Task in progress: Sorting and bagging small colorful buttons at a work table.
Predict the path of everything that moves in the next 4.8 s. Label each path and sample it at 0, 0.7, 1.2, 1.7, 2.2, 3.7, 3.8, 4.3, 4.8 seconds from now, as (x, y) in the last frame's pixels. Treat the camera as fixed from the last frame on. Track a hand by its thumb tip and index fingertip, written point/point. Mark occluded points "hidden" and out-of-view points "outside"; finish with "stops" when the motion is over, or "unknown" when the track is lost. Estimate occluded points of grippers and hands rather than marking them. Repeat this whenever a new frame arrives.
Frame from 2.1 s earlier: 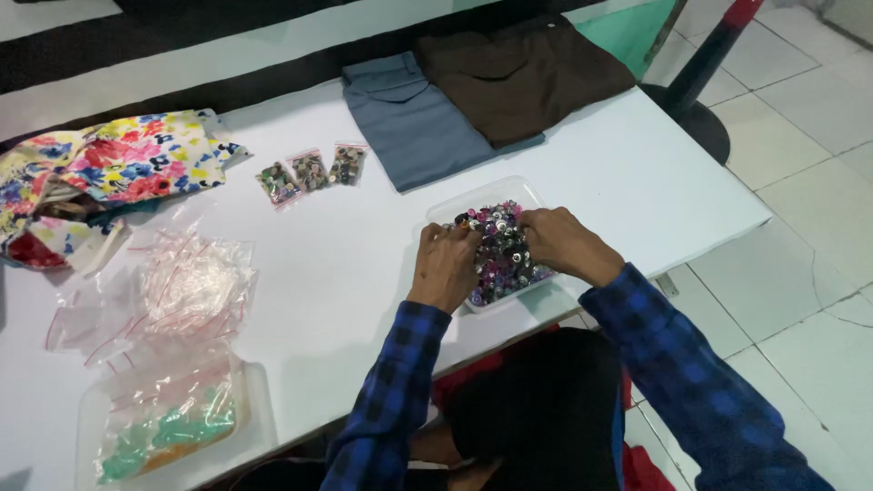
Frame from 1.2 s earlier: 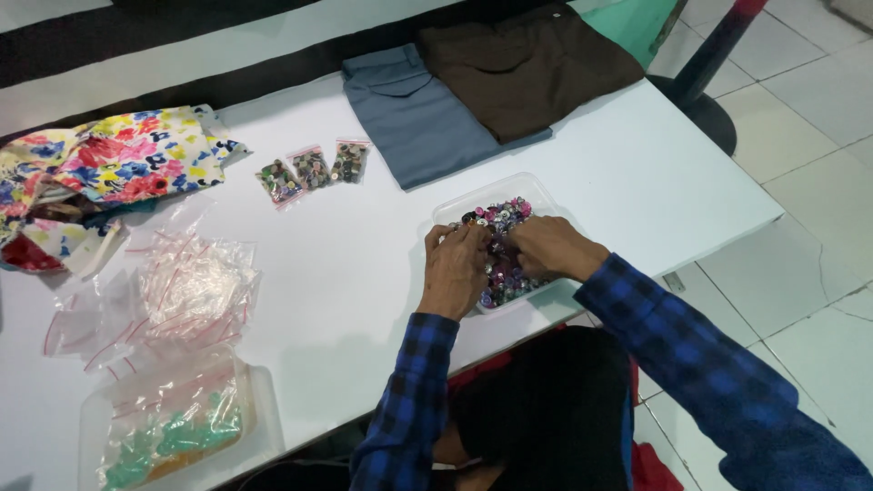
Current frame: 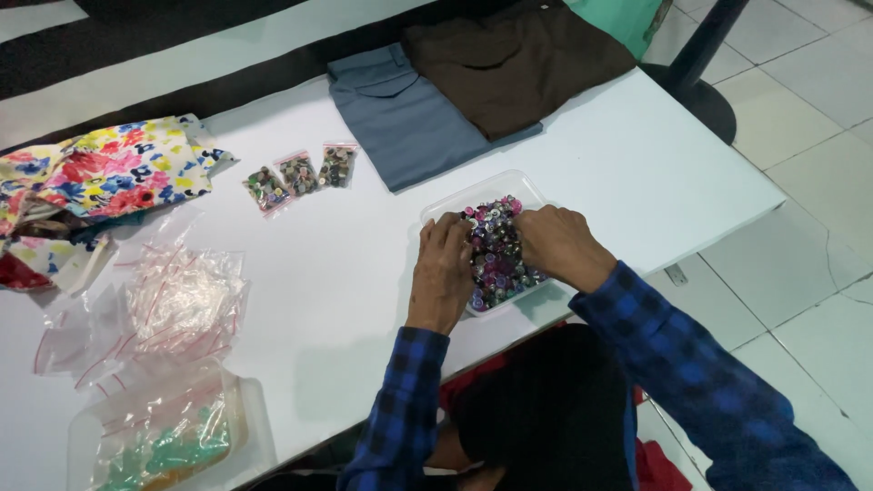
left hand: (470, 244)/(474, 230) (455, 268)/(468, 220) (453, 248)/(466, 221) (441, 258)/(455, 228) (443, 265)/(457, 235) (460, 259)/(460, 240) (463, 262)/(461, 236) (477, 261)/(471, 249) (468, 255)/(465, 250)
right hand: (528, 239)/(532, 240) (501, 214)/(478, 212) (528, 226)/(511, 226) (513, 238)/(494, 230) (490, 284)/(484, 290) (491, 248)/(484, 238) (492, 246)/(483, 234) (477, 250)/(471, 246) (505, 236)/(491, 230)

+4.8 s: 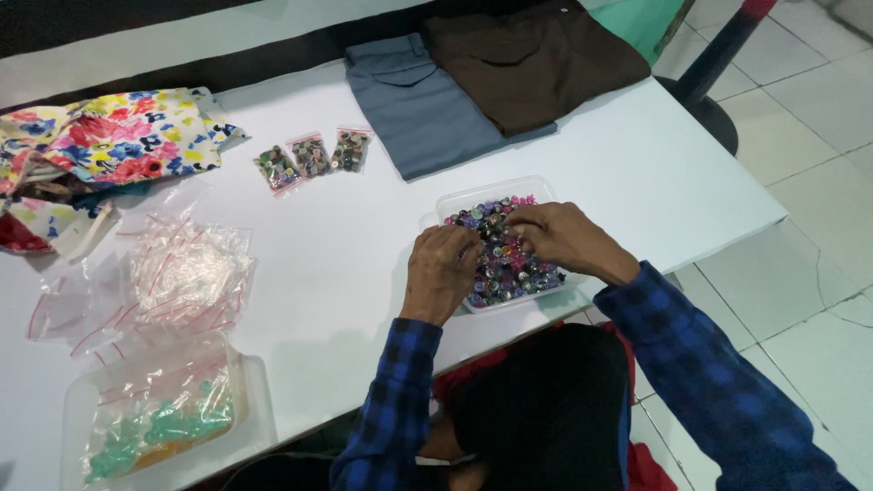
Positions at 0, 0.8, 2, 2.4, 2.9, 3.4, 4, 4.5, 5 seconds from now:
translucent mint green button: hidden hidden hidden hidden (405, 273) (365, 311) (361, 312) stops
translucent mint green button: hidden hidden hidden (484, 238) (411, 274) (371, 308) stops
left hand: (479, 246)/(477, 241) (476, 248)/(480, 238) (478, 253)/(482, 235) (478, 245)/(475, 242) (406, 279)/(398, 272) (357, 320)/(354, 317) (356, 324)/(348, 304) stops
right hand: (518, 229)/(504, 223) (506, 242)/(510, 241) (494, 245)/(486, 233) (492, 245)/(477, 236) (401, 277)/(393, 269) (365, 317)/(362, 303) (367, 319)/(360, 293) stops

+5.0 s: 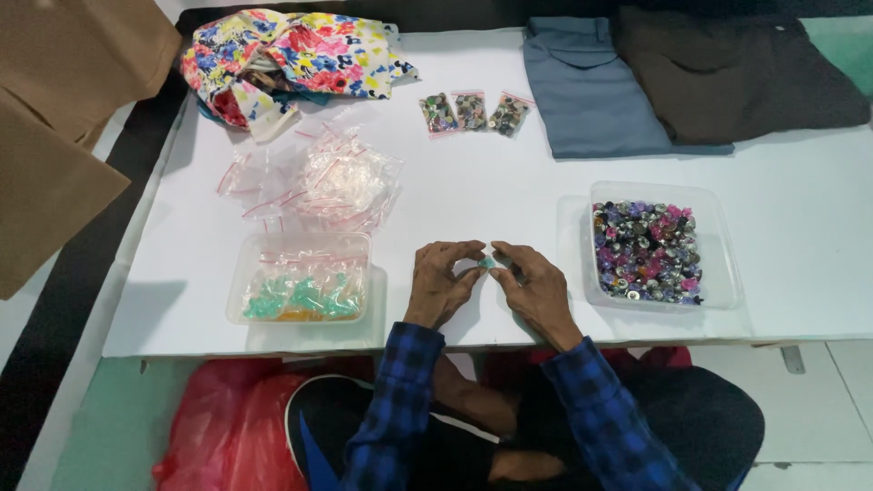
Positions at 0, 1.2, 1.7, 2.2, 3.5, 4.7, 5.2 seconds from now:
left hand: (486, 271)/(484, 247) (482, 265)/(480, 251) (484, 265)/(480, 256) (491, 270)/(485, 251) (624, 271)/(630, 255) stops
right hand: (493, 268)/(494, 243) (492, 264)/(488, 254) (492, 263)/(489, 250) (500, 265)/(499, 244) (658, 237)/(640, 231) (631, 242)/(627, 226) (689, 247)/(671, 232)

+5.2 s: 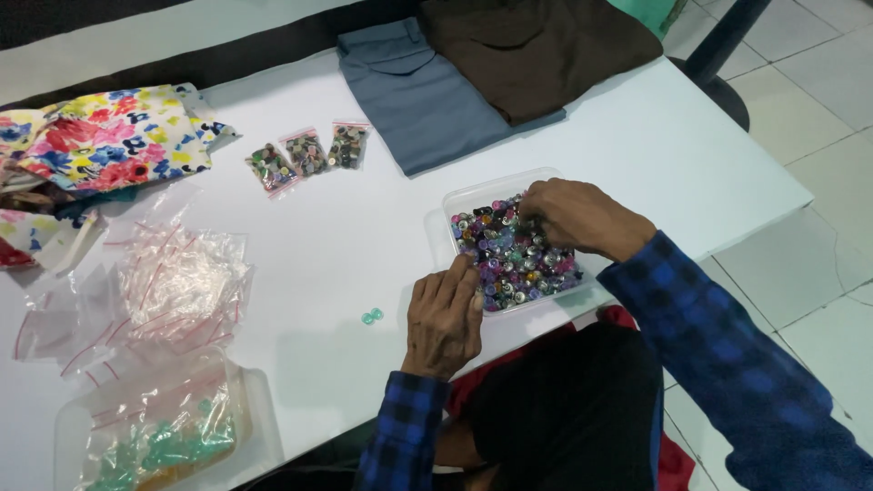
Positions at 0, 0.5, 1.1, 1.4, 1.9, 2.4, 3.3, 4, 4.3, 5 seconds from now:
left hand: (480, 296)/(481, 268) (483, 302)/(483, 271) (459, 276)/(472, 253) (471, 232)/(477, 218) (474, 233)/(486, 233) (484, 228)/(487, 241) (492, 218)/(495, 208) (360, 339)/(353, 330) (371, 334)/(355, 316) (467, 292)/(470, 273)
right hand: (546, 227)/(527, 217) (524, 223)/(498, 217) (519, 236)/(505, 227) (512, 244)/(510, 236) (523, 237)/(525, 232) (522, 229)/(516, 211) (505, 213)/(500, 198) (383, 338)/(380, 325) (376, 332)/(374, 310) (554, 262)/(525, 258)

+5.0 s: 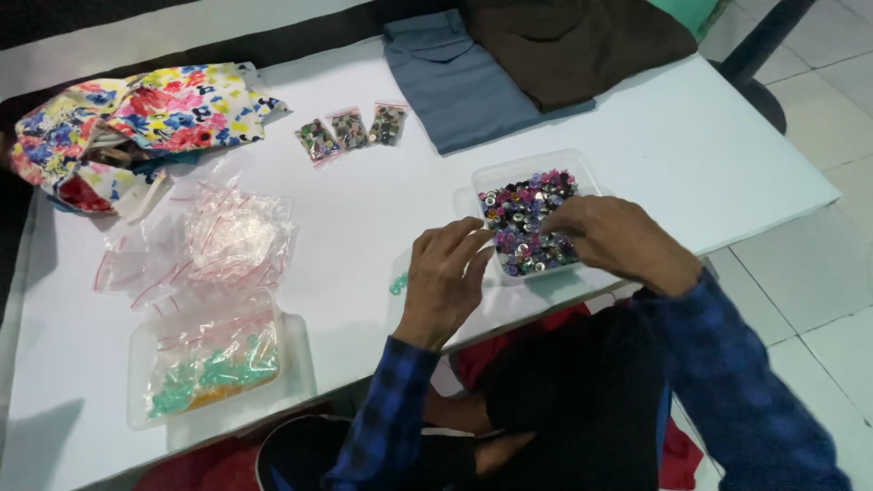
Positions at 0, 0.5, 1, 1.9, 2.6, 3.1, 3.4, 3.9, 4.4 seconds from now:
left hand: (489, 251)/(493, 234) (499, 231)/(514, 213) (500, 229)/(510, 215) (503, 225)/(509, 201) (511, 220)/(522, 209) (505, 240)/(516, 221) (521, 222)/(523, 198) (529, 215)/(536, 199) (509, 215)/(517, 203)
right hand: (569, 228)/(543, 225) (549, 218)/(533, 215) (523, 222)/(518, 218) (536, 209)/(526, 199) (534, 212)/(526, 207) (535, 212)/(532, 211) (539, 202)/(525, 192) (540, 201)/(531, 197) (550, 206)/(548, 199)

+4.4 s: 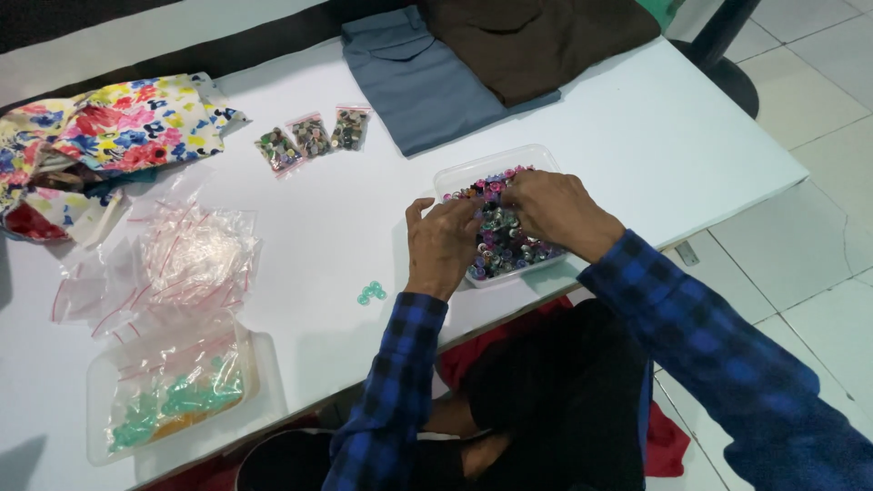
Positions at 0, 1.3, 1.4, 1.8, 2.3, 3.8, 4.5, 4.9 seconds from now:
left hand: (476, 218)/(482, 205) (359, 320)/(355, 311) (361, 320)/(353, 316) (356, 315)/(346, 317) (352, 317)/(346, 309) (480, 219)/(487, 226) (494, 206)/(499, 191) (499, 202)/(492, 191)
right hand: (516, 207)/(514, 199) (370, 314)/(366, 299) (371, 313)/(369, 295) (365, 313)/(355, 287) (359, 313)/(349, 287) (513, 219)/(501, 202) (511, 191)/(499, 173) (512, 192)/(506, 170)

